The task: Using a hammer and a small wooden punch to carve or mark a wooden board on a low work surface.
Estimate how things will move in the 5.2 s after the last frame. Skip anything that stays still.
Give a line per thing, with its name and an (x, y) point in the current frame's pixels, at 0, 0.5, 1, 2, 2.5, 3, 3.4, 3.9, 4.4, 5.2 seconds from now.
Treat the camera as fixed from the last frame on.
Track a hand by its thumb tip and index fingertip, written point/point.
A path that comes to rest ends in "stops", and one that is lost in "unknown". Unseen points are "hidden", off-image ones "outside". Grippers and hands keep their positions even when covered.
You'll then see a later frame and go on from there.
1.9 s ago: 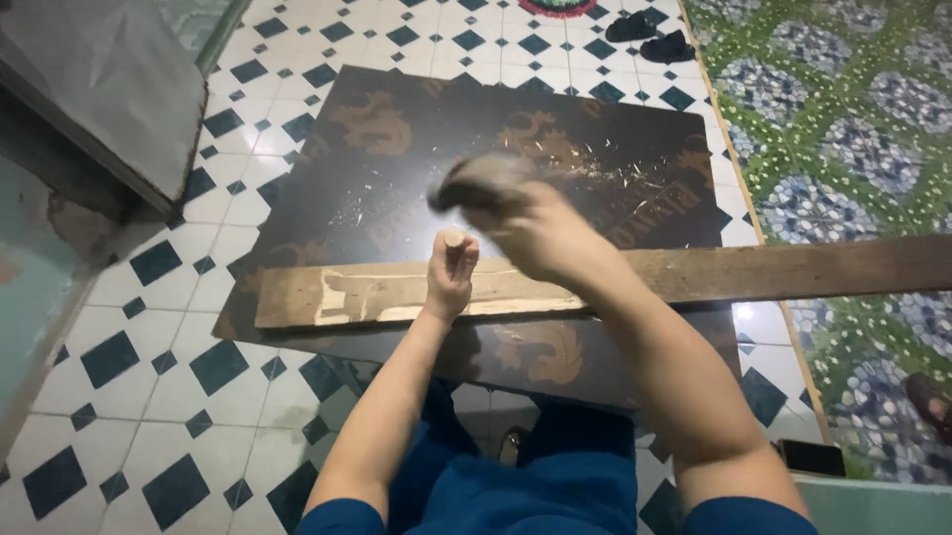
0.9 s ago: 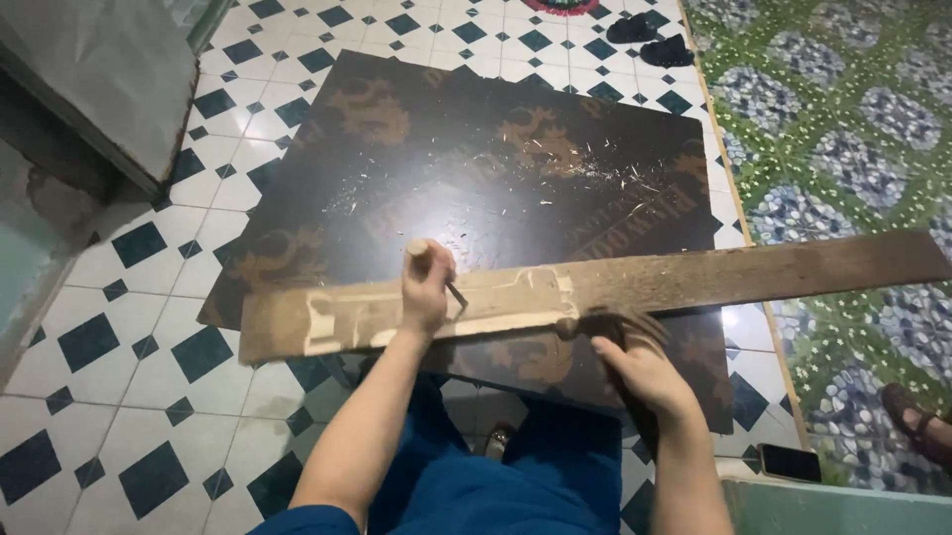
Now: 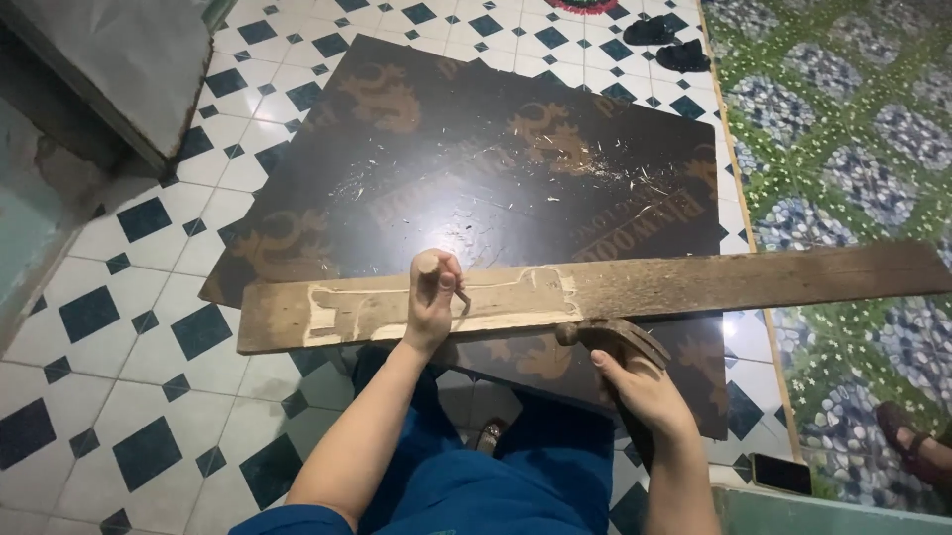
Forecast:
claw hammer: (619, 348) (613, 350) (604, 345) (514, 262) (565, 292) (625, 348) (615, 349) (609, 357) (603, 361) (494, 194)
wooden-handled chisel: (442, 279) (437, 286) (438, 285) (476, 278) (433, 255) (410, 254) (411, 252) (449, 253) (449, 253) (461, 250)
left hand: (446, 271)/(450, 261) (431, 280)/(441, 271) (438, 278)/(443, 267) (488, 275)/(484, 270) (429, 223)/(424, 222) (354, 228)/(377, 227) (394, 223)/(385, 223) (460, 236)/(434, 224) (461, 238)/(436, 226) (482, 248)/(476, 241)
right hand: (597, 352)/(597, 360) (583, 361)/(595, 354) (579, 360)/(592, 354) (510, 269)/(522, 267) (525, 306)/(543, 297) (595, 347)/(599, 359) (589, 350)/(588, 385) (587, 360)/(585, 393) (581, 362)/(582, 401) (490, 214)/(509, 229)

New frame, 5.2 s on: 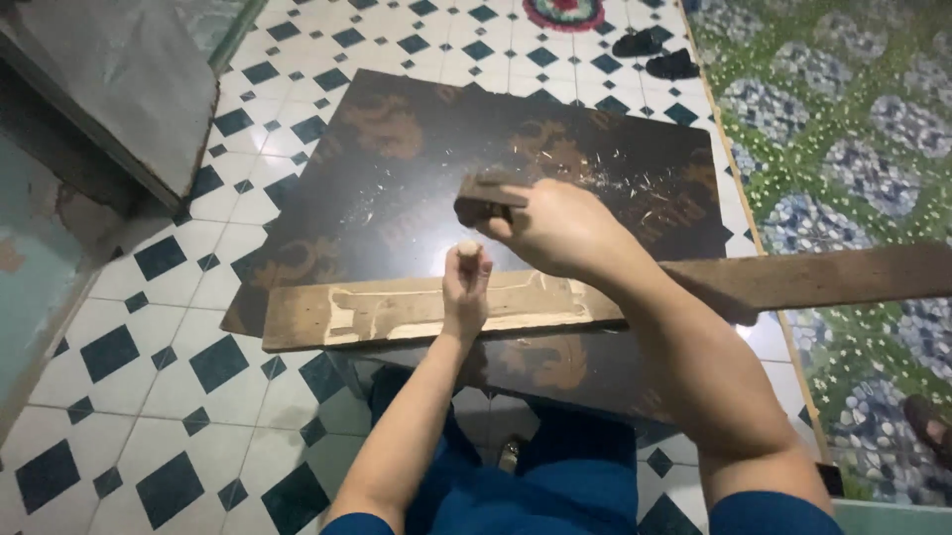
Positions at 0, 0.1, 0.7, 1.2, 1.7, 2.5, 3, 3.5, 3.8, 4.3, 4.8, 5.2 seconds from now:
claw hammer: (497, 202) (489, 187) (636, 315) (629, 324) (598, 297) (498, 207) (611, 321) (657, 352) (656, 358) (656, 361) (654, 371) (621, 279)
wooden-handled chisel: (469, 260) (477, 263) (431, 250) (441, 261) (448, 267) (482, 259) (525, 256) (442, 242) (454, 250) (449, 261) (466, 250) (486, 244)
left hand: (489, 256)/(482, 251) (500, 260)/(491, 255) (382, 231)/(392, 241) (422, 237)/(430, 235) (435, 243)/(444, 243) (506, 256)/(493, 252) (548, 266)/(541, 253) (439, 216)/(438, 207) (466, 233)/(447, 225) (467, 250)/(442, 230) (492, 252)/(469, 231) (514, 249)/(488, 228)
right hand: (494, 221)/(513, 235) (466, 205)/(488, 219) (599, 333)/(620, 327) (599, 330)/(617, 376) (570, 315)/(593, 354) (470, 224)/(474, 219) (583, 334)/(604, 362) (644, 364)/(638, 378) (644, 370)/(641, 382) (641, 374)/(639, 396) (635, 383)/(636, 400) (613, 305)/(609, 293)

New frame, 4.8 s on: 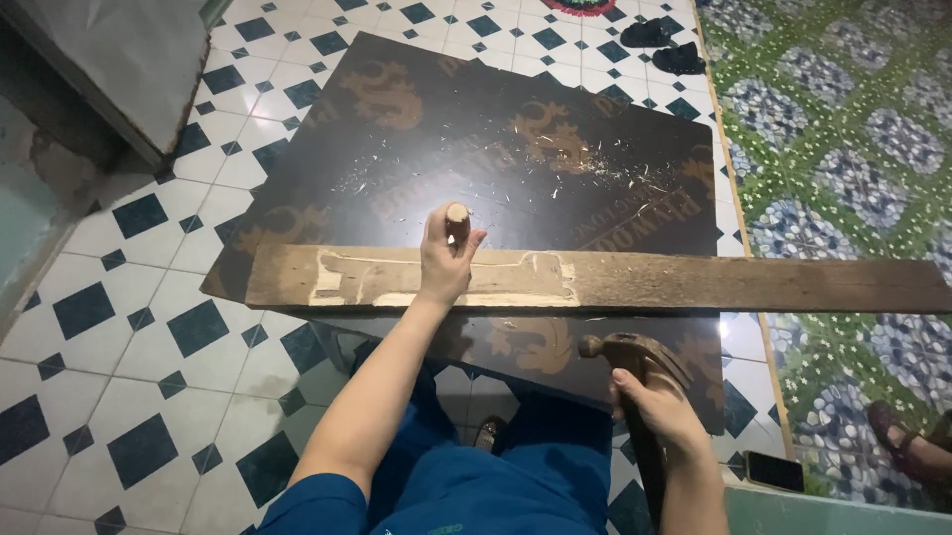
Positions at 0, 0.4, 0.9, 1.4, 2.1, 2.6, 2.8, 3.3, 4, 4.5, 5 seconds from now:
claw hammer: (634, 361) (612, 263) (544, 164) (571, 245) (618, 286) (608, 287) (606, 285) (535, 154) (524, 178) (557, 296) (592, 354)
wooden-handled chisel: (458, 227) (479, 224) (488, 231) (421, 208) (440, 234) (444, 238) (445, 238) (478, 227) (485, 228) (443, 213) (424, 240)
left hand: (484, 231)/(463, 208) (506, 230)/(483, 208) (509, 238)/(488, 219) (423, 184)/(419, 184) (460, 222)/(437, 214) (465, 222)/(443, 216) (468, 225)/(444, 216) (502, 232)/(478, 224) (508, 236)/(486, 226) (466, 207)/(453, 205) (434, 227)/(420, 210)
right hand: (614, 371)/(614, 389) (603, 289)/(599, 277) (500, 181)/(522, 190) (559, 280)/(581, 304) (590, 304)/(615, 348) (583, 306)/(608, 350) (582, 304)/(606, 347) (504, 172)/(518, 187) (502, 193)/(512, 192) (544, 313)/(525, 283) (567, 363)/(575, 408)

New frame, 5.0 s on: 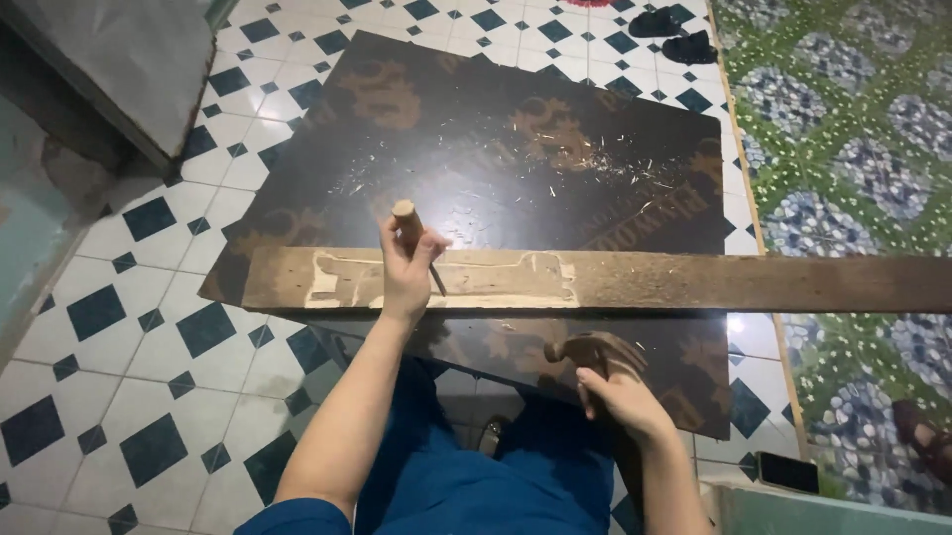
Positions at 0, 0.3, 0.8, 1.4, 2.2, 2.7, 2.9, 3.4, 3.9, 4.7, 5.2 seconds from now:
claw hammer: (593, 358) (588, 364) (582, 369) (567, 359) (508, 235) (500, 271) (521, 216) (515, 210) (510, 211) (564, 253) (607, 283)
wooden-handled chisel: (419, 247) (428, 245) (440, 257) (447, 254) (473, 258) (476, 252) (474, 259) (481, 250) (479, 251) (488, 234) (482, 278)
left hand: (429, 233)/(414, 217) (440, 236)/(433, 209) (457, 255)/(447, 231) (469, 258)/(457, 238) (492, 254)/(483, 255) (486, 266)/(485, 257) (493, 261)/(483, 261) (490, 245)/(492, 248) (494, 245)/(488, 248) (507, 249)/(502, 232) (508, 294)/(505, 275)
right hand: (568, 368)/(577, 413) (573, 379)/(570, 364) (565, 384)/(567, 395) (553, 373)/(555, 373) (503, 252)/(491, 234) (486, 286)/(508, 293) (493, 226)/(493, 217) (498, 236)/(514, 241) (478, 230)/(496, 231) (538, 273)/(539, 268) (589, 299)/(584, 284)

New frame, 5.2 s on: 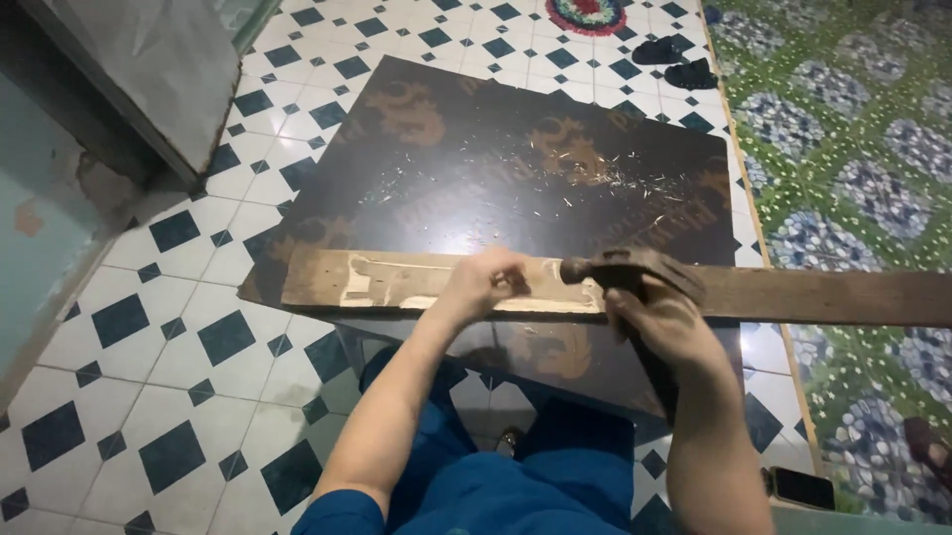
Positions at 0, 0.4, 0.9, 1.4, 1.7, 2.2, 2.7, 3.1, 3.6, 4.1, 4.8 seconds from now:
claw hammer: (631, 279) (673, 327) (644, 308) (642, 315) (637, 320) (629, 318) (627, 315) (623, 300) (617, 285) (621, 284) (617, 264)
wooden-handled chisel: (506, 276) (544, 344) (477, 254) (471, 258) (470, 259) (472, 259) (479, 257) (503, 254) (505, 250) (510, 250) (513, 256)
left hand: (531, 292)/(529, 274) (568, 354)/(565, 340) (469, 238)/(487, 229) (455, 245)/(482, 239) (456, 248)/(481, 242) (465, 248)/(483, 244) (476, 251)/(489, 245) (512, 258)/(513, 252) (514, 256)/(514, 250) (519, 257)/(520, 248) (519, 265)/(521, 257)
right hand: (613, 295)/(607, 281) (648, 334)/(647, 333) (628, 322)/(626, 333) (614, 322)/(618, 373) (612, 325)/(616, 375) (600, 325)/(610, 370) (598, 322)/(610, 370) (597, 313)/(612, 357) (594, 298)/(612, 341) (596, 299)/(617, 339) (583, 254)/(600, 294)

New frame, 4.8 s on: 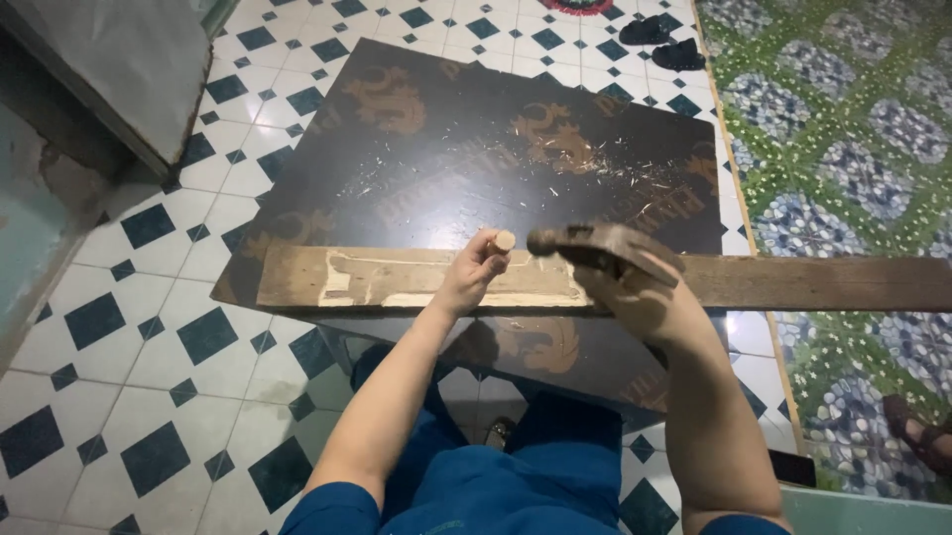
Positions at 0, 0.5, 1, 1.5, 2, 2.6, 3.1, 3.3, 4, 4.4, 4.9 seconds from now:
claw hammer: (601, 254) (568, 189) (533, 221) (516, 234) (571, 224) (563, 259) (602, 257) (568, 273) (621, 270) (630, 279) (626, 282)
wooden-handled chisel: (498, 248) (496, 251) (495, 248) (495, 256) (505, 251) (505, 273) (512, 274) (505, 272) (455, 238) (484, 243) (496, 236)
left hand: (504, 257)/(506, 249) (507, 259)/(507, 249) (515, 259)/(510, 254) (527, 272)/(521, 258) (519, 267)/(512, 255) (533, 289)/(523, 277) (530, 288)/(525, 269) (527, 285)/(522, 269) (475, 233)/(471, 234) (479, 238)/(500, 247) (489, 232)/(507, 245)
right hand: (566, 245)/(585, 285) (533, 214)/(566, 258) (518, 245)/(518, 228) (501, 248)/(523, 254) (544, 234)/(530, 215) (524, 272)/(542, 284) (562, 274)/(578, 310) (548, 292)/(551, 286) (594, 273)/(607, 211) (617, 276)/(616, 229) (609, 283)/(606, 236)

